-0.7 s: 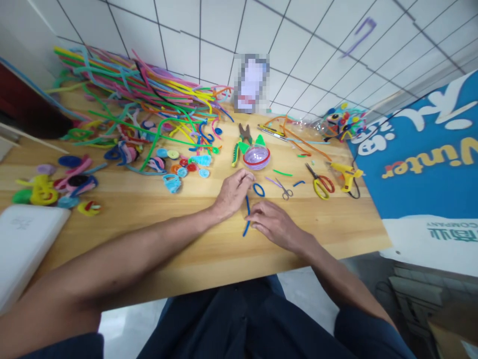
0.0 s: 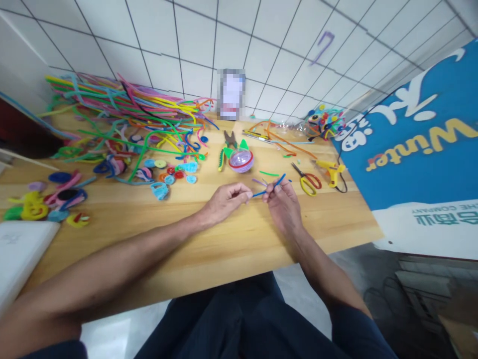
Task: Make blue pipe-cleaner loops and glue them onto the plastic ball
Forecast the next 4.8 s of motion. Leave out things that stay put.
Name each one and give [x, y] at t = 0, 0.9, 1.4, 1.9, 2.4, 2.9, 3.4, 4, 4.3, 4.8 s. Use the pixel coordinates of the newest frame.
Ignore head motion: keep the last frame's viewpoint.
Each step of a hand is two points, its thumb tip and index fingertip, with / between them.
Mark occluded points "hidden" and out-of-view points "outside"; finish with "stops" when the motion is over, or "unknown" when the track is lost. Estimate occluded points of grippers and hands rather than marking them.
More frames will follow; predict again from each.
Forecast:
blue pipe-cleaner strip: [269, 190] [275, 195] [279, 191] [273, 195] [268, 195] [257, 185] [253, 184] [246, 186] [249, 189] [247, 193]
left hand: [253, 194]/[250, 198] [266, 203]/[260, 200] [243, 203]/[236, 208] [260, 203]/[252, 203] [256, 204]/[245, 206] [246, 192]/[237, 196] [249, 188]/[245, 193] [241, 179]/[233, 185] [243, 183]/[237, 189] [243, 189]/[239, 192]
right hand: [275, 185]/[274, 185] [289, 190]/[284, 192] [291, 185]/[287, 189] [287, 190]/[282, 191] [288, 186]/[285, 188] [272, 175]/[271, 177] [271, 178]/[271, 180] [255, 191]/[257, 186] [261, 185]/[260, 185] [259, 186]/[256, 183]

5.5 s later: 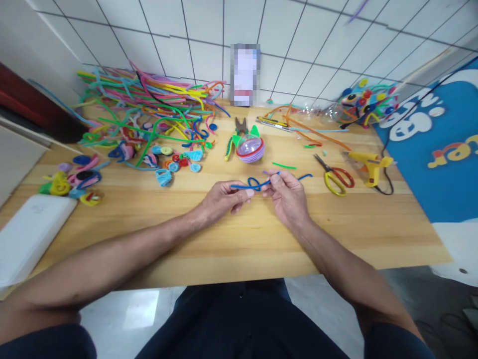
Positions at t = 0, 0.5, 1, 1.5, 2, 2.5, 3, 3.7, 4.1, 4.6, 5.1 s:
blue pipe-cleaner strip: [255, 186] [261, 181] [256, 189] [255, 196] [254, 200] [252, 202] [252, 203] [261, 200] [259, 200] [278, 184] [263, 191]
left hand: [257, 194]/[252, 193] [246, 177]/[242, 181] [248, 180]/[241, 184] [249, 180]/[242, 186] [251, 186]/[247, 189] [252, 189]/[247, 190] [254, 191]/[248, 193] [244, 175]/[234, 189] [247, 183]/[239, 193] [226, 157]/[217, 160] [252, 188]/[247, 187]
right hand: [272, 173]/[270, 172] [275, 171]/[274, 169] [266, 176]/[265, 170] [262, 180]/[268, 179] [258, 189]/[260, 183] [257, 192]/[252, 190] [260, 194]/[251, 193] [261, 187]/[257, 187] [256, 189]/[255, 185] [282, 171]/[283, 165] [268, 179]/[270, 172]

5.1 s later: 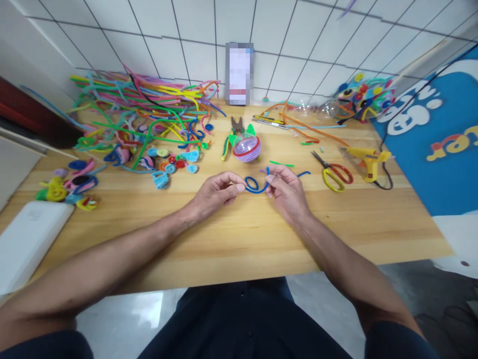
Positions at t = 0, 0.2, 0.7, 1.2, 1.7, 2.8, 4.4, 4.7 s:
blue pipe-cleaner strip: [261, 190] [259, 194] [256, 188] [251, 192] [249, 197] [251, 198] [247, 204] [250, 200]
yellow hot glue gun: [371, 159] [371, 159] [371, 159] [371, 159] [371, 159] [371, 159] [383, 138] [319, 148]
right hand: [265, 177]/[268, 170] [264, 179]/[266, 172] [263, 178]/[266, 173] [261, 179]/[261, 187] [252, 186]/[256, 182] [273, 176]/[270, 177] [356, 152]/[364, 150] [300, 158]/[314, 164]

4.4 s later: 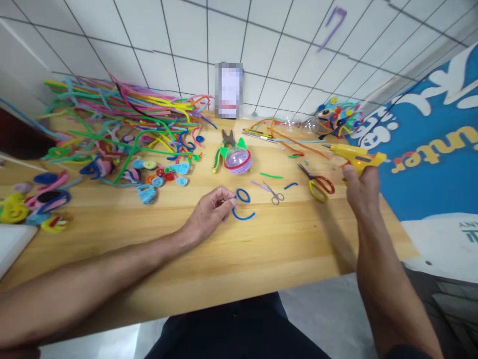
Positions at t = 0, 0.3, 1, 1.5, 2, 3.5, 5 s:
blue pipe-cleaner strip: [240, 218] [242, 214] [246, 216] [246, 218] [247, 226] [243, 210] [239, 209]
yellow hot glue gun: [357, 157] [307, 165] [353, 173] stops
left hand: [242, 202]/[233, 202] [242, 202]/[233, 201] [244, 209]/[235, 206] [244, 211]/[238, 203] [245, 216]/[243, 198] [240, 202]/[237, 199] [275, 235]/[265, 241]
right hand: [336, 166]/[342, 165] [288, 172]/[301, 177] [347, 178]/[350, 176] [325, 185]/[326, 183] [240, 206]/[244, 212] [251, 201]/[258, 200] [284, 243]/[278, 222]

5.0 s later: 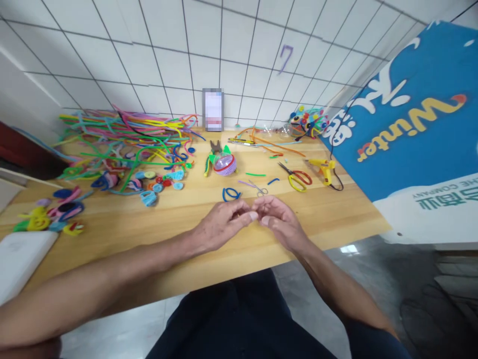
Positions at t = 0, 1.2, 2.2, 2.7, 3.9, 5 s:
left hand: [254, 214]/[248, 221] [246, 195]/[237, 205] [225, 193]/[221, 201] [216, 197]/[215, 200] [219, 198]/[216, 199] [208, 186]/[203, 190]
right hand: [260, 218]/[256, 204] [277, 206]/[248, 196] [251, 193]/[221, 189] [244, 197]/[213, 193] [246, 195]/[214, 193] [254, 188]/[219, 189]

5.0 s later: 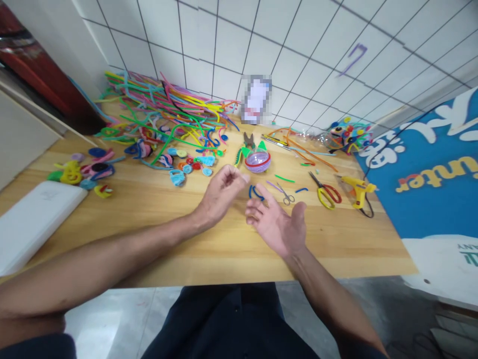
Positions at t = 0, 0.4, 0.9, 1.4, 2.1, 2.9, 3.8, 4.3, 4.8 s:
blue pipe-cleaner strip: [251, 196] [251, 196] [251, 196] [251, 196] [259, 205] [270, 197] [268, 191] stops
left hand: [248, 181]/[241, 184] [242, 179]/[245, 184] [242, 187]/[240, 190] [241, 194]/[242, 197] [255, 208]/[259, 202] [266, 196]/[251, 204] [265, 200]/[250, 203] [265, 199]/[250, 203] [263, 189]/[262, 200]
right hand: [306, 198]/[256, 186] [305, 201]/[251, 190] [286, 199]/[285, 205] [264, 197]/[264, 192] [267, 204]/[269, 206] [287, 156]/[284, 155] [254, 128]/[250, 130] [271, 121]/[267, 119] [291, 173]/[289, 174]

